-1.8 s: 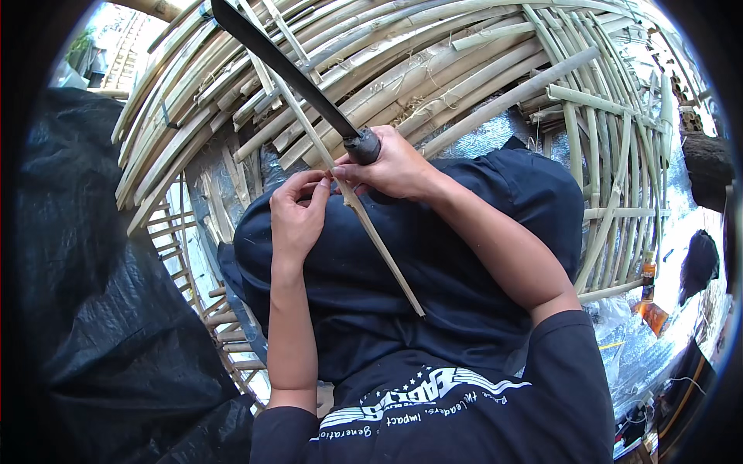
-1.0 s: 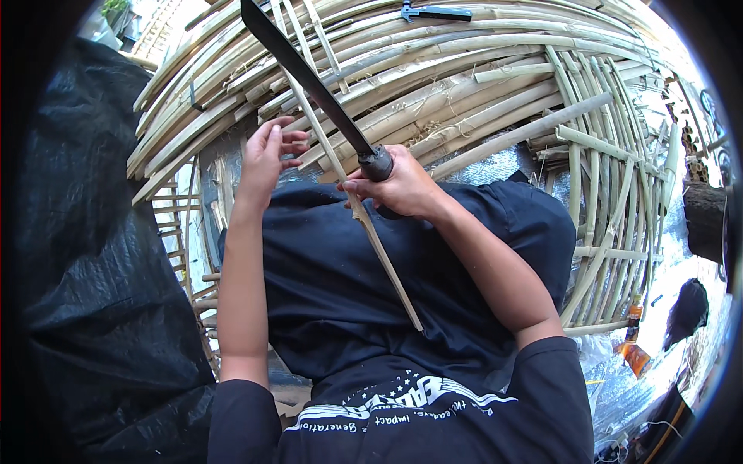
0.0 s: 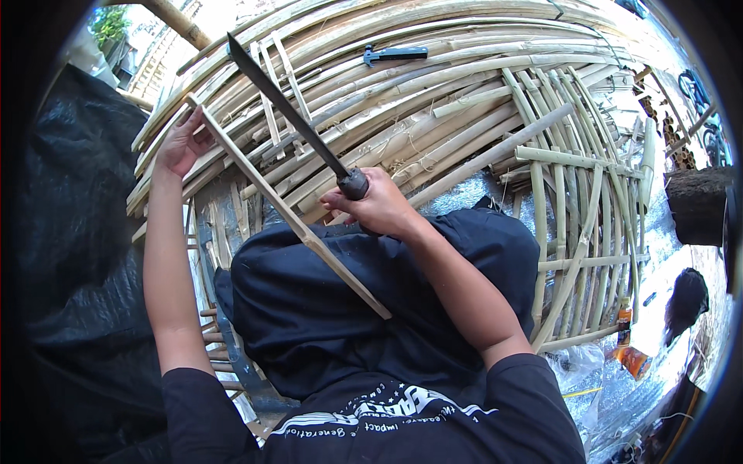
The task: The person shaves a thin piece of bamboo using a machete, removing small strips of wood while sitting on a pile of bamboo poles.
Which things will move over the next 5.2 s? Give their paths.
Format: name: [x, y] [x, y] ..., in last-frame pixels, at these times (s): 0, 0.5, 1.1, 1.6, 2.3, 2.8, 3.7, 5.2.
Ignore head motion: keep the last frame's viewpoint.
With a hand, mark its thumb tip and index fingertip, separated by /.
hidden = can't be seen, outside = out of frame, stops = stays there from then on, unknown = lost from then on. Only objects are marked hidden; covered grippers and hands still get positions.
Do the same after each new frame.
machete with black handle: [308, 133] [490, 74] [439, 73] [395, 95] [324, 176] [320, 144] [315, 189] [359, 108]
thin bamboo strip: [282, 209] [225, 57] [277, 136] [283, 144] [355, 163] [328, 143] [349, 150] [365, 149]
left hand: [195, 111]/[201, 106] [114, 156]/[119, 154] [272, 201]/[264, 196] [300, 194]/[307, 196] [346, 230]/[345, 230] [330, 194]/[334, 205] [348, 214]/[344, 212] [344, 235]/[340, 233]
right hand: [326, 199]/[331, 201] [446, 109]/[447, 122] [412, 128]/[415, 138] [388, 149]/[400, 160] [366, 201]/[385, 189] [365, 180]/[382, 173] [370, 189]/[375, 183] [411, 135]/[415, 134]

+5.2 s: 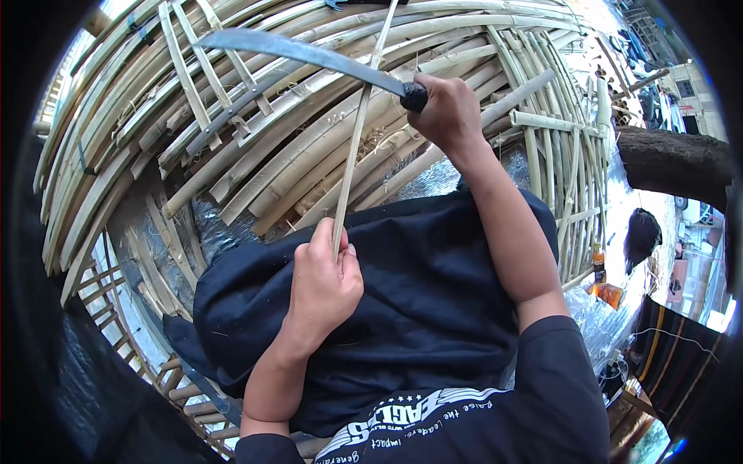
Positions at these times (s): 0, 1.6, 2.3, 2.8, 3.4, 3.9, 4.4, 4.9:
machete with black handle: [333, 63] [299, 102] [257, 177] [279, 130] [287, 111] [300, 91] [338, 37] [248, 210]
thin bamboo strip: [361, 119] [334, 182] [316, 258] [316, 273] [314, 294] [312, 301] [254, 301] [310, 282]
left hand: [347, 243]/[342, 242] [338, 329]/[330, 332] [354, 390]/[340, 395] [351, 409]/[342, 413] [346, 413]/[339, 420] [329, 420]/[337, 428] [303, 415]/[321, 420] [337, 390]/[339, 398]
right hand: [409, 99]/[413, 97] [396, 111]/[400, 105] [357, 163]/[359, 155] [374, 131]/[379, 125] [381, 117]/[382, 111] [378, 114]/[376, 108] [391, 95]/[391, 87] [355, 197]/[351, 182]

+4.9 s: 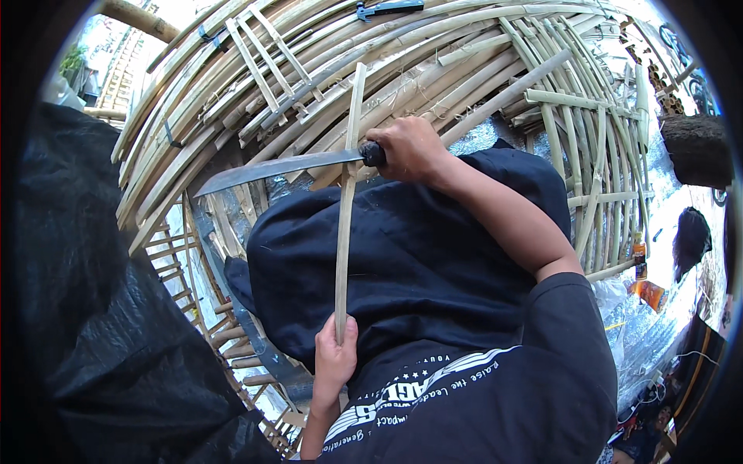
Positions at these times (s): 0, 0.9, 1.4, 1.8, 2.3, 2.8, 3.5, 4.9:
machete with black handle: [302, 162] [317, 134] [340, 91] [379, 47] [379, 44] [330, 84] [303, 139] [303, 149]
thin bamboo strip: [345, 223] [347, 220] [348, 233] [335, 241] [346, 238] [339, 217] [354, 205] [351, 207]
left hand: [351, 318]/[353, 331] [348, 326]/[351, 339] [351, 334]/[353, 346] [335, 349]/[341, 364] [351, 339]/[351, 344] [354, 313]/[347, 316] [375, 294]/[363, 310] [366, 315]/[354, 324]
right hand: [382, 157]/[379, 146] [395, 117]/[399, 113] [409, 101]/[411, 97] [431, 73]/[433, 74] [424, 76]/[428, 71] [397, 110]/[396, 102] [383, 147]/[374, 132] [385, 138]/[391, 131]

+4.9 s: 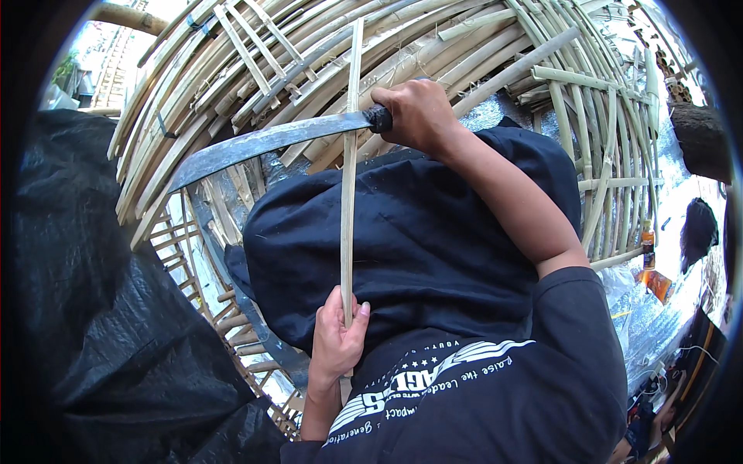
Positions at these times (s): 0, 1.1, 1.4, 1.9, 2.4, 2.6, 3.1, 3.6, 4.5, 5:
machete with black handle: [296, 132] [344, 35] [289, 124] [300, 103] [328, 53] [304, 148] [345, 45] [302, 118] [301, 156] [320, 96]
thin bamboo strip: [348, 191] [362, 212] [332, 207] [336, 208] [354, 221] [349, 207] [381, 213] [339, 191] [347, 210] [358, 212]
left hand: [366, 304]/[354, 314] [367, 335]/[355, 344] [357, 328]/[345, 334] [362, 335]/[348, 343] [367, 342]/[353, 350] [364, 330]/[351, 337] [385, 337]/[371, 343] [366, 315]/[352, 323] [371, 323]/[357, 330] [367, 331]/[353, 337]
right hand: [382, 117]/[389, 109] [412, 64]/[414, 61] [380, 117]/[380, 111] [390, 103]/[389, 97] [404, 80]/[402, 74] [390, 127]/[389, 119] [404, 69]/[411, 66] [388, 121]/[396, 116] [384, 133]/[383, 127] [400, 94]/[400, 88]

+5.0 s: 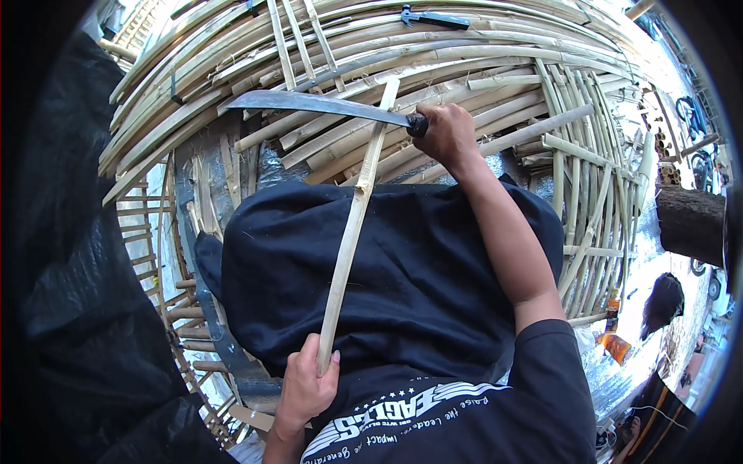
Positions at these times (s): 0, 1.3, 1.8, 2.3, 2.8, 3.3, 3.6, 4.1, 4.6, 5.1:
machete with black handle: [342, 108] [313, 132] [304, 146] [305, 145] [341, 97] [320, 115] [336, 100] [331, 108] [331, 113] [338, 108]
thin bamboo strip: [353, 232] [345, 222] [334, 210] [336, 213] [340, 215] [332, 222] [340, 222] [335, 227] [335, 227] [345, 228]
left hand: [338, 353]/[324, 357] [344, 330]/[327, 320] [337, 322]/[324, 313] [332, 329]/[323, 315] [331, 343]/[323, 328] [333, 347]/[322, 335] [331, 344]/[323, 333] [335, 344]/[323, 334] [331, 341]/[322, 332] [337, 349]/[330, 337]
right hand: [419, 128]/[421, 122] [392, 147]/[392, 139] [383, 162]/[384, 151] [386, 146]/[395, 142] [413, 120]/[422, 117] [399, 131]/[406, 128] [411, 119]/[418, 118] [405, 125]/[409, 123] [400, 127]/[404, 125] [415, 112]/[419, 114]

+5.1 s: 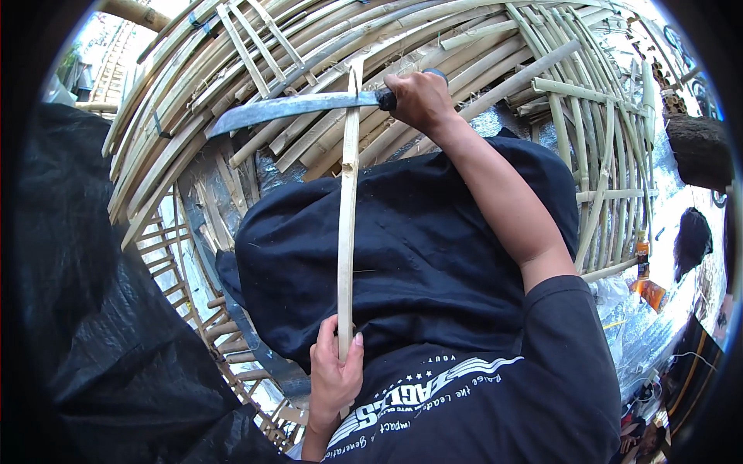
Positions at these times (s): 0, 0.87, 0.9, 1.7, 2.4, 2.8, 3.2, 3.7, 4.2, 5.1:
machete with black handle: [316, 102] [303, 80] [299, 87] [281, 130] [279, 118] [279, 111] [280, 117] [284, 117] [290, 123] [316, 65]
thin bamboo strip: [347, 218] [334, 211] [335, 206] [325, 197] [323, 185] [318, 178] [326, 180] [333, 184] [335, 192] [345, 215]
left hand: [360, 338]/[352, 328] [357, 327]/[354, 314] [356, 323]/[355, 309] [333, 299]/[350, 305] [333, 282]/[331, 285] [329, 278]/[336, 293] [331, 277]/[337, 296] [344, 284]/[347, 298] [347, 293]/[349, 307] [344, 323]/[344, 334]
right hand: [394, 86]/[398, 87] [383, 94]/[379, 83] [380, 99]/[375, 88] [366, 126]/[366, 117] [374, 117]/[375, 107] [376, 116]/[374, 104] [375, 118]/[374, 108] [380, 113]/[379, 104] [382, 106]/[383, 98] [413, 71]/[411, 64]

